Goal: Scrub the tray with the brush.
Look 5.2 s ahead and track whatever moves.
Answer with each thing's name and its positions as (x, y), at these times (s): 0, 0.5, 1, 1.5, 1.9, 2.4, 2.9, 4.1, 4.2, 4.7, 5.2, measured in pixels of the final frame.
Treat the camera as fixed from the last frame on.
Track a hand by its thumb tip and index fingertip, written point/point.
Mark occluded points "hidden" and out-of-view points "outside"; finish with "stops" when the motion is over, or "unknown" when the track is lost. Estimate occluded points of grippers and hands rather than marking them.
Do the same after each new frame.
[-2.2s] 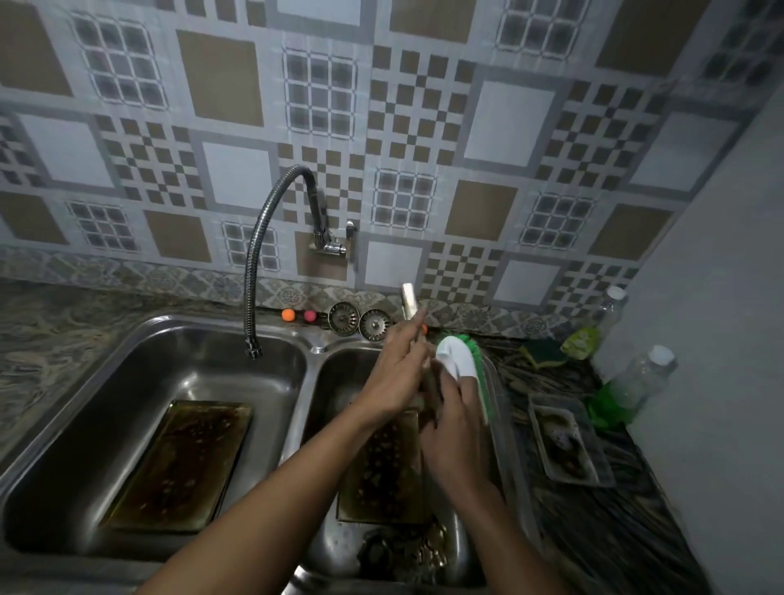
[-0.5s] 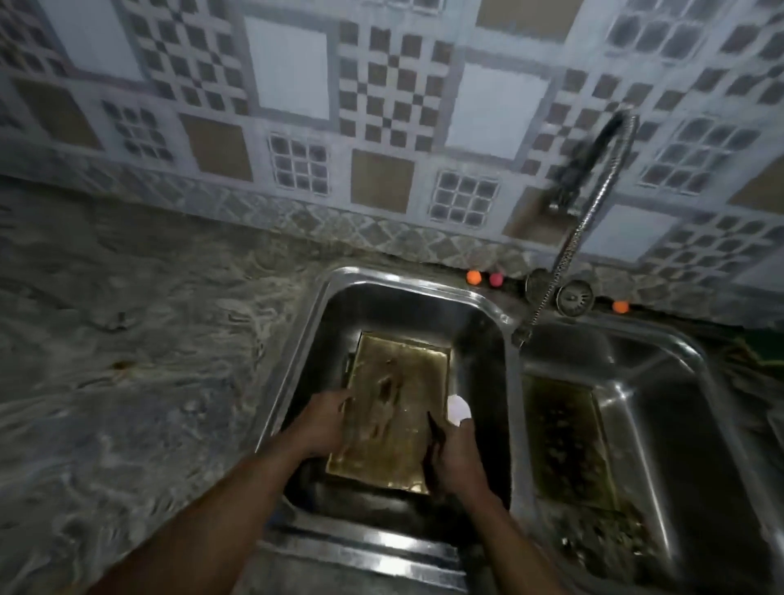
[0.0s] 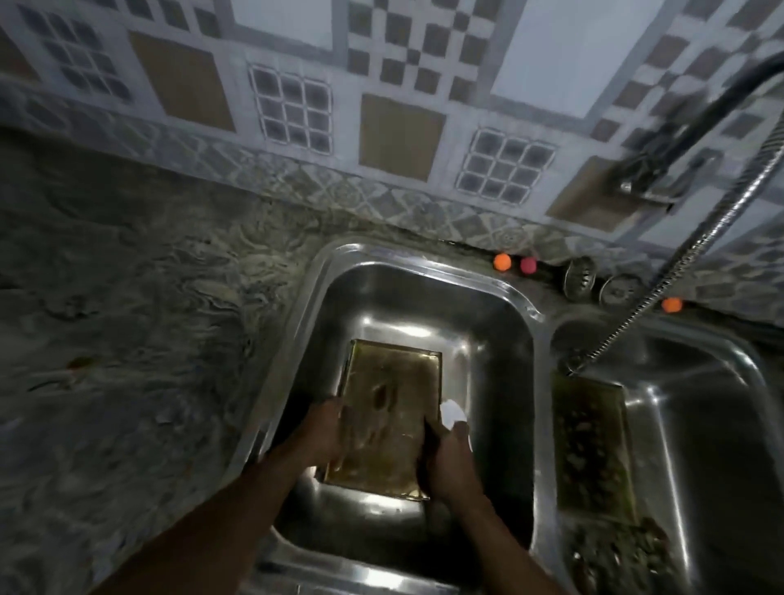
white scrub brush with green bristles: (464, 432) (452, 427) (542, 407) outside outside outside outside outside outside outside outside
rectangular brass-colored metal tray: (592, 447) (592, 447) (592, 447) (592, 447) (592, 447) (588, 445) (590, 444) (694, 400) (716, 395) outside (759, 494)
left hand: (347, 418)/(356, 421) (342, 437)/(352, 420) (449, 418)/(448, 378) (685, 475)/(663, 425) (652, 480)/(628, 453) (563, 450)/(560, 437) (559, 447)/(550, 427) (659, 461)/(698, 399) (673, 456)/(720, 395) (765, 449)/(763, 388) (729, 496)/(765, 471)

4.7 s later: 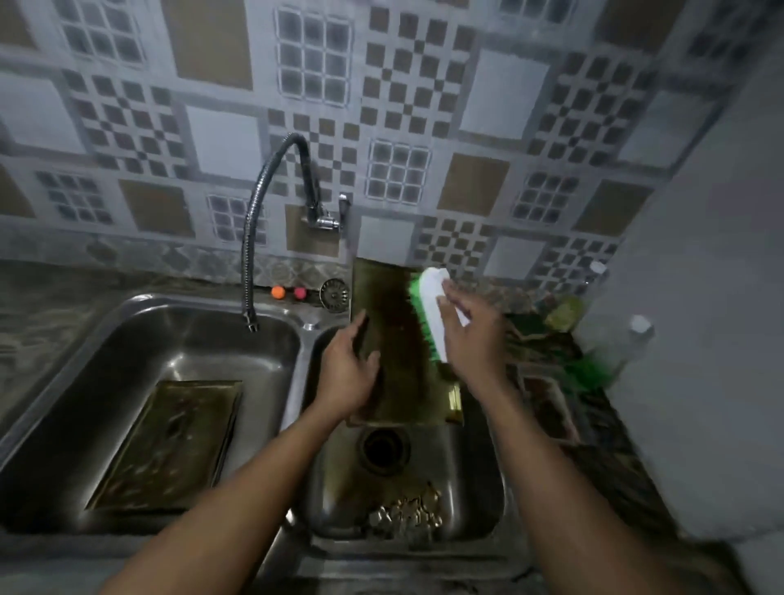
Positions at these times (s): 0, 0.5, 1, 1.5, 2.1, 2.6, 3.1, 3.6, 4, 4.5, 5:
white scrub brush with green bristles: (434, 312) (400, 324) (402, 311) (384, 311) (350, 342) (363, 353) (374, 301) (404, 297) (411, 303) (384, 319) (422, 355)
rectangular brass-colored metal tray: (402, 343) (365, 378) (377, 362) (373, 342) (373, 319) (373, 316) (387, 348) (385, 346) (384, 349) (374, 330) (377, 321)
left hand: (375, 351)/(363, 311) (334, 377)/(338, 350) (347, 359)/(350, 331) (357, 337)/(348, 302) (323, 300)/(325, 283) (325, 298)/(325, 279) (359, 345)/(360, 311) (359, 342)/(364, 314) (357, 343)/(358, 317) (345, 301)/(338, 286) (359, 311)/(337, 278)
right hand: (443, 299)/(443, 285) (408, 304)/(410, 296) (410, 292)/(414, 283) (393, 293)/(395, 286) (353, 332)/(352, 317) (372, 348)/(372, 328) (381, 283)/(383, 269) (412, 278)/(416, 269) (418, 283)/(420, 276) (392, 302)/(396, 291) (431, 343)/(435, 328)

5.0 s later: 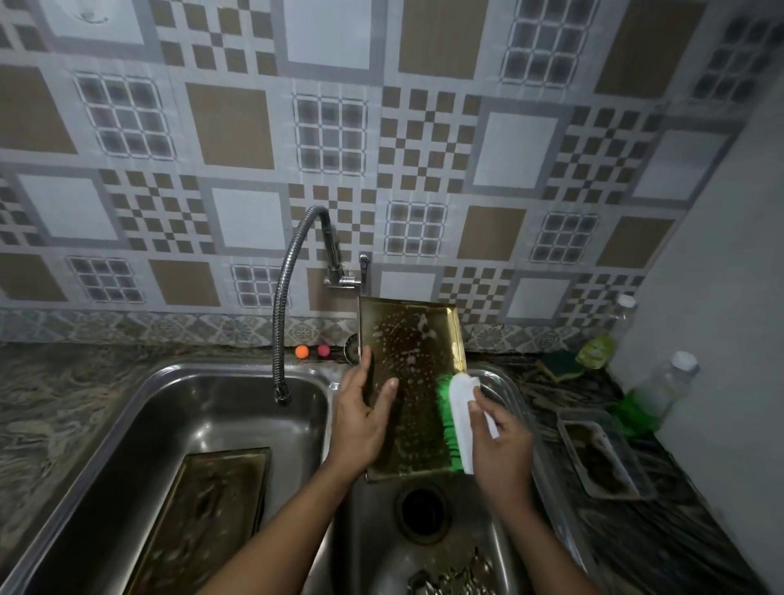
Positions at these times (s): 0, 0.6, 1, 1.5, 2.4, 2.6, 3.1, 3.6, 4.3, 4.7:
white scrub brush with green bristles: (463, 420) (517, 417) (517, 396) (494, 397) (491, 382) (474, 374) (465, 394) (464, 408) (502, 414) (490, 408)
rectangular brass-colored metal tray: (412, 385) (439, 384) (459, 379) (456, 396) (467, 424) (477, 429) (462, 400) (448, 382) (438, 389) (444, 394)
left hand: (394, 378)/(368, 344) (414, 391)/(389, 345) (503, 375)/(492, 331) (443, 394)/(430, 345) (450, 405)/(440, 365) (457, 407)/(453, 362) (439, 377)/(433, 344) (417, 360)/(413, 336) (402, 365)/(399, 341) (411, 371)/(408, 346)
right hand: (472, 406)/(474, 388) (490, 416)/(489, 401) (497, 430)/(491, 400) (485, 429)/(483, 419) (498, 360)/(494, 351) (486, 355)/(482, 341) (476, 374)/(470, 358) (470, 393)/(466, 373) (505, 400)/(504, 380) (496, 392)/(493, 375)

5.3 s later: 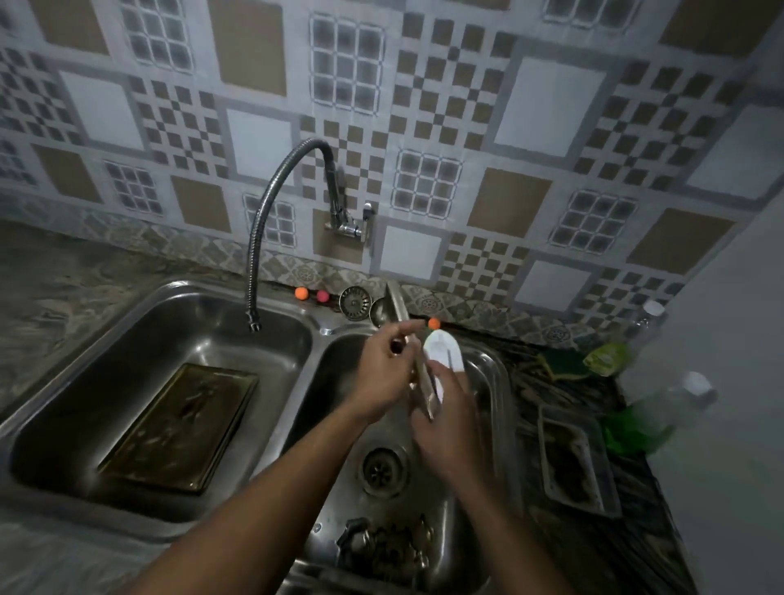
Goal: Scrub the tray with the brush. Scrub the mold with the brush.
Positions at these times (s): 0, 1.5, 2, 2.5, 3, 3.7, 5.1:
white scrub brush with green bristles: (443, 364) (243, 406) (234, 394) (388, 402) (580, 434) (568, 445) (390, 391)
rectangular brass-colored metal tray: (413, 351) (184, 417) stops
small metal cookie-cutter mold: hidden hidden hidden hidden (393, 536) (394, 498) (354, 405)
left hand: (419, 338)/(428, 322) (140, 424)/(148, 420) (153, 396)/(158, 380) (311, 427)/(316, 417) (407, 531)/(403, 511) (409, 495)/(403, 487) (350, 426)/(351, 372)
right hand: (412, 402)/(423, 355) (210, 427)/(224, 419) (215, 407)/(218, 402) (395, 403)/(414, 380) (592, 426)/(599, 407) (574, 438)/(578, 423) (395, 375)/(394, 363)

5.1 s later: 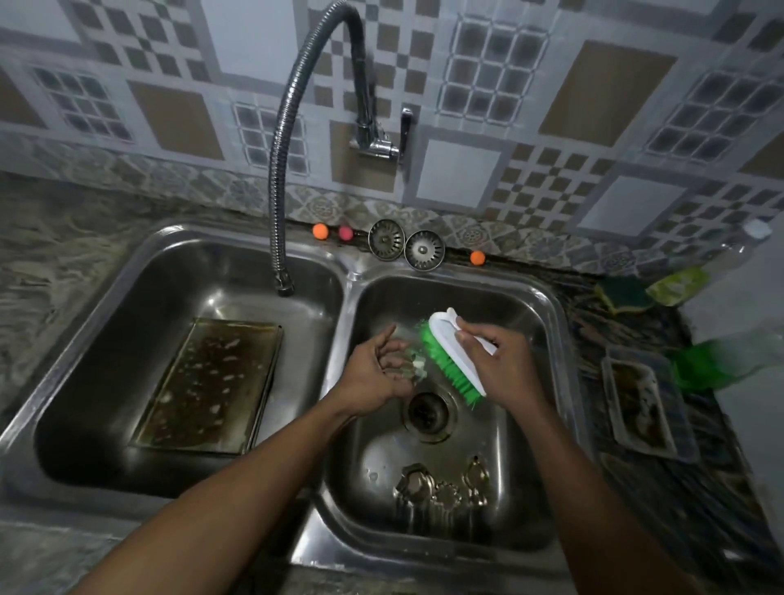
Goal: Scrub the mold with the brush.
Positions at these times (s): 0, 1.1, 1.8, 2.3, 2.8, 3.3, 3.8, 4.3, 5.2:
white scrub brush with green bristles: (454, 353) (497, 380) (484, 376) (486, 357) (483, 358) (485, 364) (494, 354) (494, 360) (503, 410)
small metal cookie-cutter mold: (407, 366) (449, 375) (441, 355) (437, 345) (455, 354) (448, 363) (459, 372) (462, 373) (275, 467)
left hand: (407, 390)/(398, 328) (457, 387)/(458, 359) (445, 357)/(446, 342) (431, 332)/(448, 337) (453, 344)/(464, 337) (449, 352)/(468, 345) (480, 377)/(487, 363) (471, 376)/(480, 360) (276, 462)/(275, 450)
right hand: (459, 336)/(456, 321) (498, 361)/(494, 344) (493, 353)/(485, 341) (494, 355)/(493, 332) (496, 345)/(497, 324) (496, 349)/(495, 328) (503, 333)/(506, 314) (503, 339)/(505, 316) (509, 392)/(508, 379)

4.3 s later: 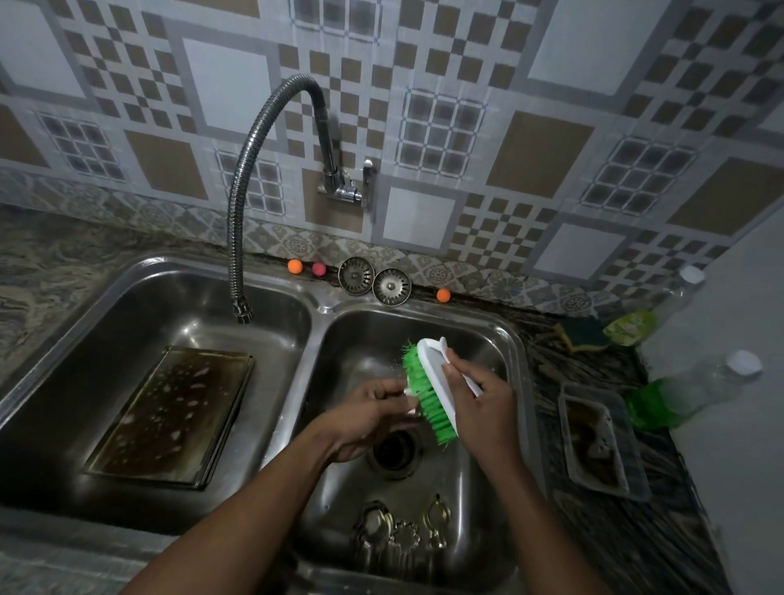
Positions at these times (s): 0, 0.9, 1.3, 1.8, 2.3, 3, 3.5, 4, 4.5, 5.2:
white scrub brush with green bristles: (436, 388) (451, 440) (468, 444) (568, 417) (589, 431) (600, 436) (522, 389) (443, 377) (449, 393) (443, 384)
small metal cookie-cutter mold: (410, 401) (227, 498) stops
small oblong metal cookie-cutter mold: (436, 519) (436, 519) (436, 519) (436, 519) (442, 517) (450, 514) (434, 422) (413, 385) (415, 376) (413, 365)
left hand: (417, 404)/(429, 389) (228, 492)/(229, 481) (248, 439)/(239, 424) (439, 491)/(430, 472) (442, 520)/(441, 502) (454, 513)/(453, 509) (437, 421)/(436, 390) (424, 387)/(422, 358) (417, 376)/(413, 348) (417, 368)/(413, 338)
right hand: (445, 368)/(446, 346) (456, 422)/(457, 409) (472, 426)/(474, 411) (581, 406)/(583, 393) (595, 424)/(596, 412) (610, 428)/(612, 416) (531, 379)/(531, 361) (451, 357)/(444, 345) (457, 369)/(453, 356) (451, 369)/(450, 350)

